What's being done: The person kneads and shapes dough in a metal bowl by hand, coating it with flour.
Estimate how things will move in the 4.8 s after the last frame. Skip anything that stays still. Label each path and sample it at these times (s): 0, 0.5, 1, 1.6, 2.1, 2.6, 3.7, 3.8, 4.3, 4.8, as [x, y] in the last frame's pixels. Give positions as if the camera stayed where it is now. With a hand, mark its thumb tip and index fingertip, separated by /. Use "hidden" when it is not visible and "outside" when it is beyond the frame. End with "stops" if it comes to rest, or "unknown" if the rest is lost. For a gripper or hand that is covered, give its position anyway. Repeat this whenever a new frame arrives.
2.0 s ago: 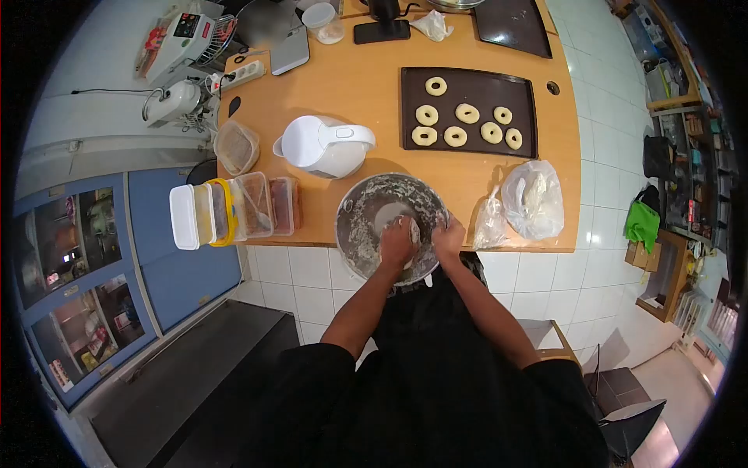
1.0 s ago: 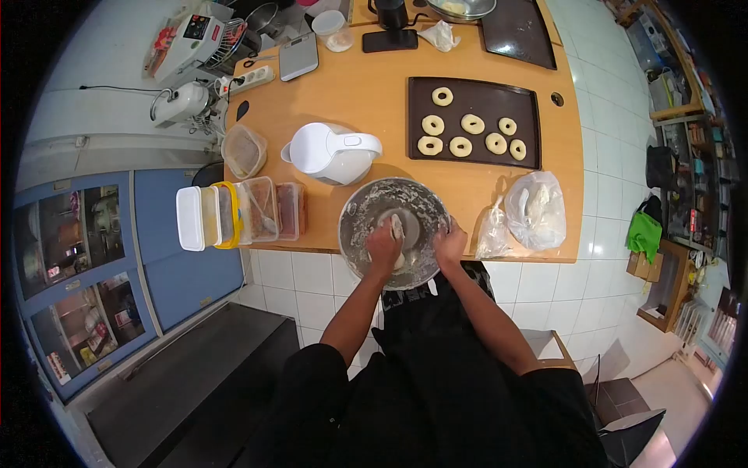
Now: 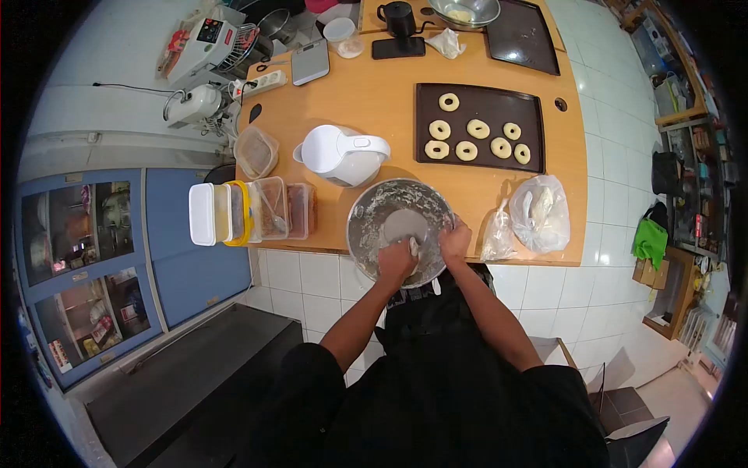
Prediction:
lump of pale dough: [407, 250] [407, 233] [407, 235] [398, 242] [395, 244] [397, 243] [404, 231] [403, 230] [403, 224] [397, 236]
left hand: [414, 250]/[407, 246] [424, 223]/[416, 207] [421, 244]/[424, 227] [417, 255]/[421, 238] [383, 246]/[387, 235] [413, 248]/[414, 234] [414, 234]/[405, 218] [419, 226]/[411, 210] [416, 203]/[417, 203] [405, 224]/[399, 220]

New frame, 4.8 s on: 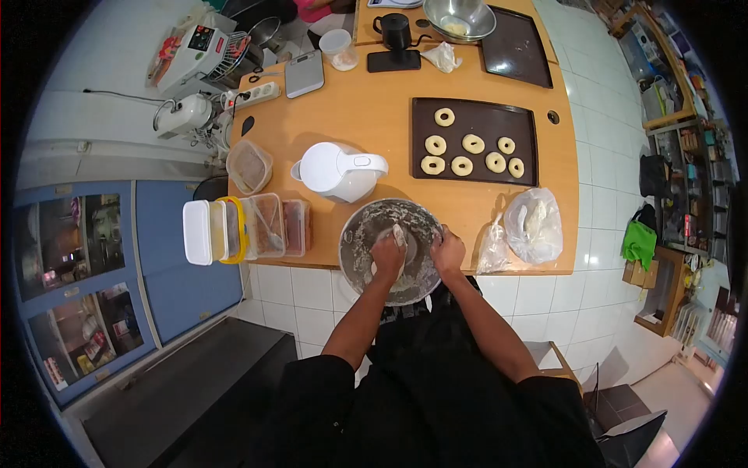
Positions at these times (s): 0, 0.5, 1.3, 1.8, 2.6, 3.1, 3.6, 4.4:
left hand: [402, 240]/[396, 236] [404, 243]/[404, 240] [382, 227]/[389, 227] [390, 233]/[399, 232] [391, 248]/[393, 233] [402, 262]/[395, 255] [406, 235]/[402, 221] [397, 223]/[393, 217]
right hand: [437, 234]/[441, 230] [436, 232]/[441, 225] [396, 272]/[397, 251] [405, 270]/[405, 247] [438, 250]/[442, 229] [439, 248]/[441, 231] [439, 248]/[440, 242] [441, 247]/[443, 240]

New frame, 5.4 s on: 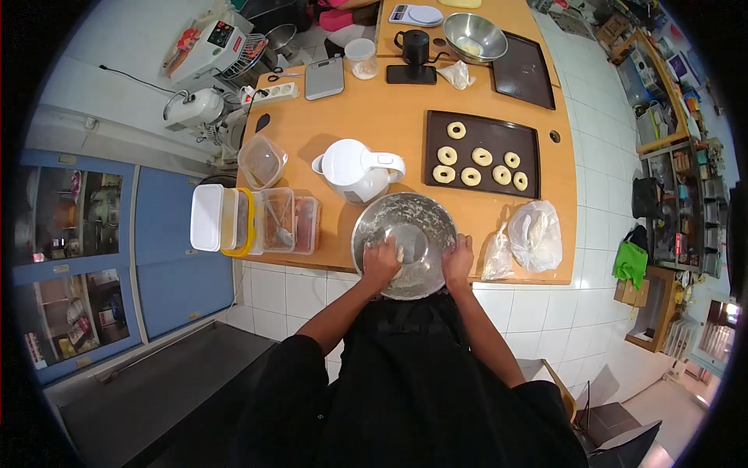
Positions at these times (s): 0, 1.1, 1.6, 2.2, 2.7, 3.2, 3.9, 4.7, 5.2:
lump of pale dough: [392, 253] [405, 243] [400, 250] [399, 256] [407, 259] [411, 251] [412, 251] [404, 243] [397, 266]
left hand: [401, 251]/[391, 244] [417, 236]/[412, 221] [398, 249]/[398, 232] [394, 253]/[389, 237] [409, 258]/[405, 248] [418, 249]/[410, 247] [427, 245]/[419, 233] [399, 218]/[391, 211] [409, 251]/[409, 242]

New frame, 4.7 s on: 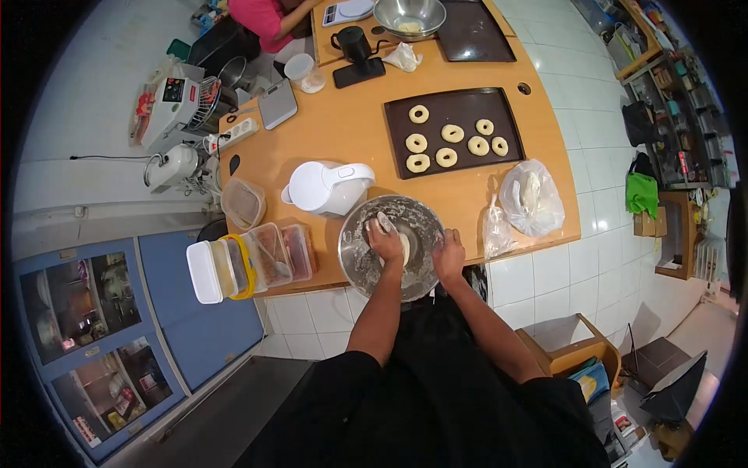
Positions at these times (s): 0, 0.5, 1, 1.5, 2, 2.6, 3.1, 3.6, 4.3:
lump of pale dough: [396, 245] [396, 268] [403, 273] [401, 259] [398, 257] [401, 255] [409, 259] [394, 266] [398, 280]
left hand: [384, 221]/[375, 216] [404, 250]/[402, 241] [405, 256]/[403, 252] [407, 255]/[399, 247] [398, 249]/[394, 247] [402, 268]/[398, 240] [406, 268]/[407, 241] [391, 269]/[386, 248] [404, 282]/[400, 266]

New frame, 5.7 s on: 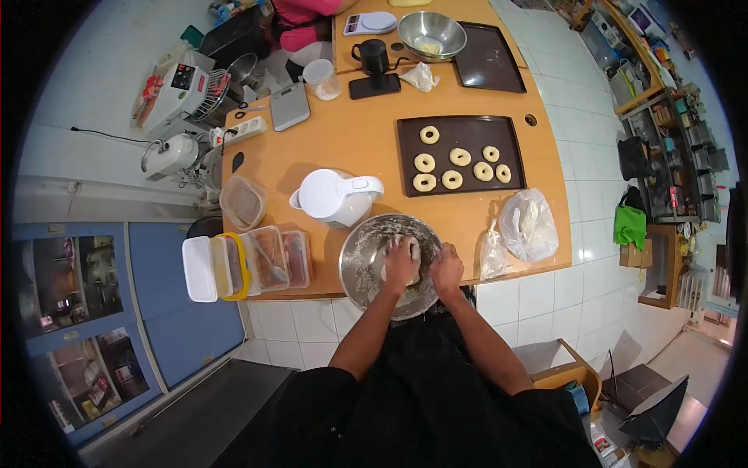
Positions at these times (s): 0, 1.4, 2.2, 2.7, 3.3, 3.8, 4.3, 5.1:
lump of pale dough: [402, 260] [397, 278] [397, 272] [400, 280] [402, 274] [387, 282] [378, 271] [392, 250]
left hand: [416, 254]/[410, 238] [411, 268]/[399, 261] [402, 232]/[401, 233] [413, 285]/[406, 266] [399, 283]/[390, 266] [397, 289]/[395, 274] [395, 268]/[382, 260] [408, 243]/[395, 233]

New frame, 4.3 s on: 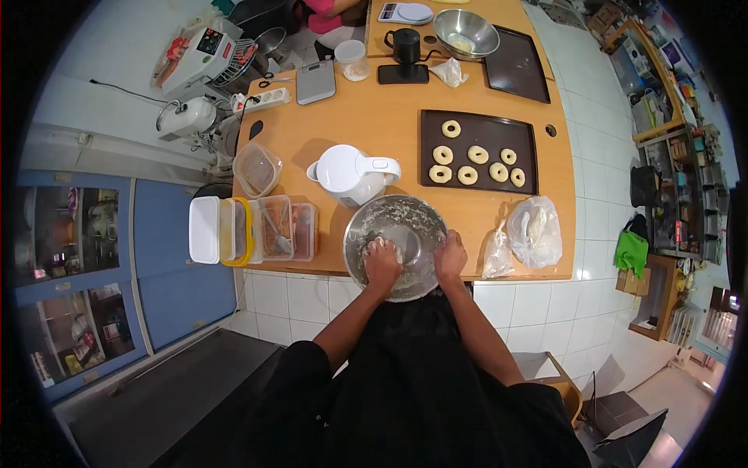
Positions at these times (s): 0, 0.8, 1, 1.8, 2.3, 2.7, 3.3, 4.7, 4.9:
large floury metal mixing bowl: [396, 248] [395, 247] [396, 247] [394, 251] [394, 253] [397, 255] [405, 249] [420, 245] [419, 245]
lump of pale dough: [383, 254] [400, 235] [398, 238] [382, 278] [406, 269] [409, 255] [410, 251] [417, 262] [414, 270]
left hand: [401, 253]/[389, 244] [416, 231]/[405, 219] [410, 223]/[401, 215] [397, 282]/[385, 269] [418, 268]/[409, 260] [419, 248]/[411, 239] [419, 242]/[410, 228] [418, 269]/[427, 250] [411, 268]/[417, 255]
right hand: [444, 238]/[447, 238] [443, 238]/[446, 236] [442, 238]/[446, 236] [441, 236]/[445, 235] [441, 240]/[445, 240] [444, 243]/[448, 244] [451, 251]/[455, 251] [463, 251]/[469, 243] [462, 251]/[468, 245]

